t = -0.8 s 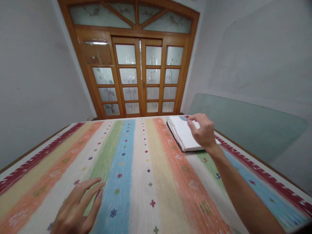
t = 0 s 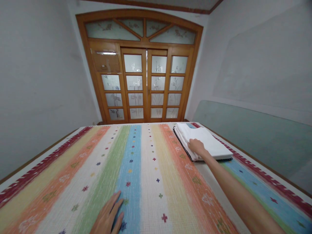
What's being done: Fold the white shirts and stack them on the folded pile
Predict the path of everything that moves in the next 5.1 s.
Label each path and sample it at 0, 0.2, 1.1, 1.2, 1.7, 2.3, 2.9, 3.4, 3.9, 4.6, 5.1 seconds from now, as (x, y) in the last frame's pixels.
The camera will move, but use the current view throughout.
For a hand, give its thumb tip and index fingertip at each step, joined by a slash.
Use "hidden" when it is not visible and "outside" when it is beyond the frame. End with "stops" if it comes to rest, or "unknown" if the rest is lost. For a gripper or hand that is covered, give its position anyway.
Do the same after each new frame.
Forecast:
white button-up shirt: (202, 139) (202, 140) (197, 135) (189, 144) (150, 208) (166, 211) (148, 136) (148, 171) (145, 177) (147, 176) (149, 179)
left hand: (119, 218)/(125, 201) (119, 219)/(124, 199) (122, 216)/(125, 198) (126, 213)/(128, 196) (121, 183)/(120, 164) (147, 172)/(144, 164) (122, 123)/(129, 119) (127, 196)/(135, 199) (116, 216)/(131, 208) (140, 202)/(145, 199) (145, 191)/(145, 196)
right hand: (190, 143)/(191, 144) (189, 144)/(190, 144) (191, 135)/(189, 133) (187, 131)/(184, 132) (156, 152)/(155, 154) (150, 164)/(150, 169) (167, 116)/(160, 115) (174, 181)/(170, 186) (181, 132)/(179, 131) (147, 204)/(146, 194) (147, 195)/(150, 195)

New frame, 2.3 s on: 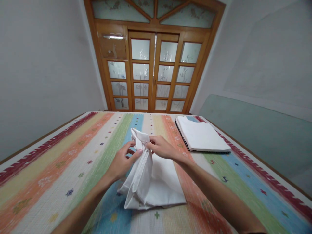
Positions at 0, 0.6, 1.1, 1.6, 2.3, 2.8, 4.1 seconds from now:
white button-up shirt: (151, 174) (143, 115) (143, 149) (137, 153) (142, 153) (143, 156) (142, 156)
left hand: (142, 151)/(141, 145) (122, 105)/(129, 102) (124, 171)/(132, 174) (114, 185)/(127, 181) (135, 177)/(140, 175) (140, 169)/(140, 173) (142, 170)/(140, 173)
right hand: (146, 145)/(145, 149) (166, 101)/(160, 101) (168, 164)/(164, 168) (181, 122)/(179, 121) (141, 180)/(141, 172) (142, 173)/(145, 173) (143, 174)/(144, 176)

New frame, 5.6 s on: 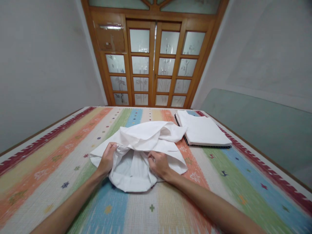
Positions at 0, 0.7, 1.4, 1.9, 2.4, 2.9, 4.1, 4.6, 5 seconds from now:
white button-up shirt: (139, 150) (133, 156) (136, 156) (140, 149) (139, 148) (138, 148) (137, 149) stops
left hand: (116, 144)/(118, 148) (122, 164)/(119, 168) (124, 144)/(127, 140) (113, 132)/(121, 123) unknown
right hand: (151, 159)/(147, 159) (152, 128)/(154, 131) (150, 135)/(145, 129) (155, 136)/(154, 134) (191, 126)/(192, 125) (144, 139)/(142, 140) (135, 145)/(134, 147) (135, 144)/(135, 145) (136, 144)/(135, 144)

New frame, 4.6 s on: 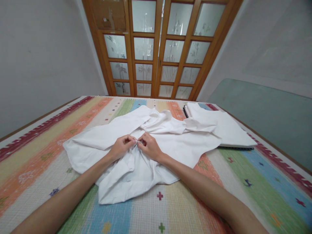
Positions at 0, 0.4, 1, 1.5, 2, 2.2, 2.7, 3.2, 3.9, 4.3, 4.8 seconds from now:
white button-up shirt: (139, 150) (139, 150) (139, 150) (139, 151) (139, 151) (138, 151) (137, 152) (137, 153) (137, 153) (137, 152) (137, 159)
left hand: (137, 142)/(133, 145) (137, 142)/(133, 145) (137, 142)/(133, 145) (138, 143)/(136, 144) (137, 143)/(135, 144) (136, 142)/(134, 144) (135, 143)/(134, 145) (135, 142)/(134, 145) (136, 143)/(134, 145) (126, 134)/(124, 136) (131, 155)/(128, 155)
right hand: (139, 143)/(139, 144) (139, 143)/(138, 144) (139, 145)/(139, 145) (140, 144)/(138, 145) (139, 145)/(137, 145) (139, 145)/(138, 145) (137, 147)/(139, 146) (137, 147)/(139, 147) (138, 148)/(140, 148) (144, 144)/(147, 146) (158, 138)/(159, 136)

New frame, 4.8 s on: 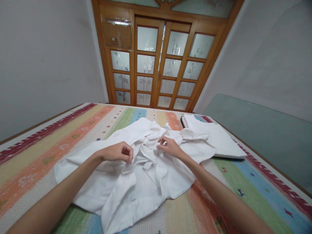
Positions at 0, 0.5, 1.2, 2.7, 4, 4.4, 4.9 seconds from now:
left hand: (133, 160)/(130, 160) (131, 137)/(129, 129) (134, 135)/(136, 137) (137, 140)/(137, 143) (141, 145)/(141, 144) stops
right hand: (157, 146)/(158, 144) (149, 151)/(157, 147) (155, 142)/(154, 141) (140, 145)/(141, 142) (143, 143)/(142, 144) stops

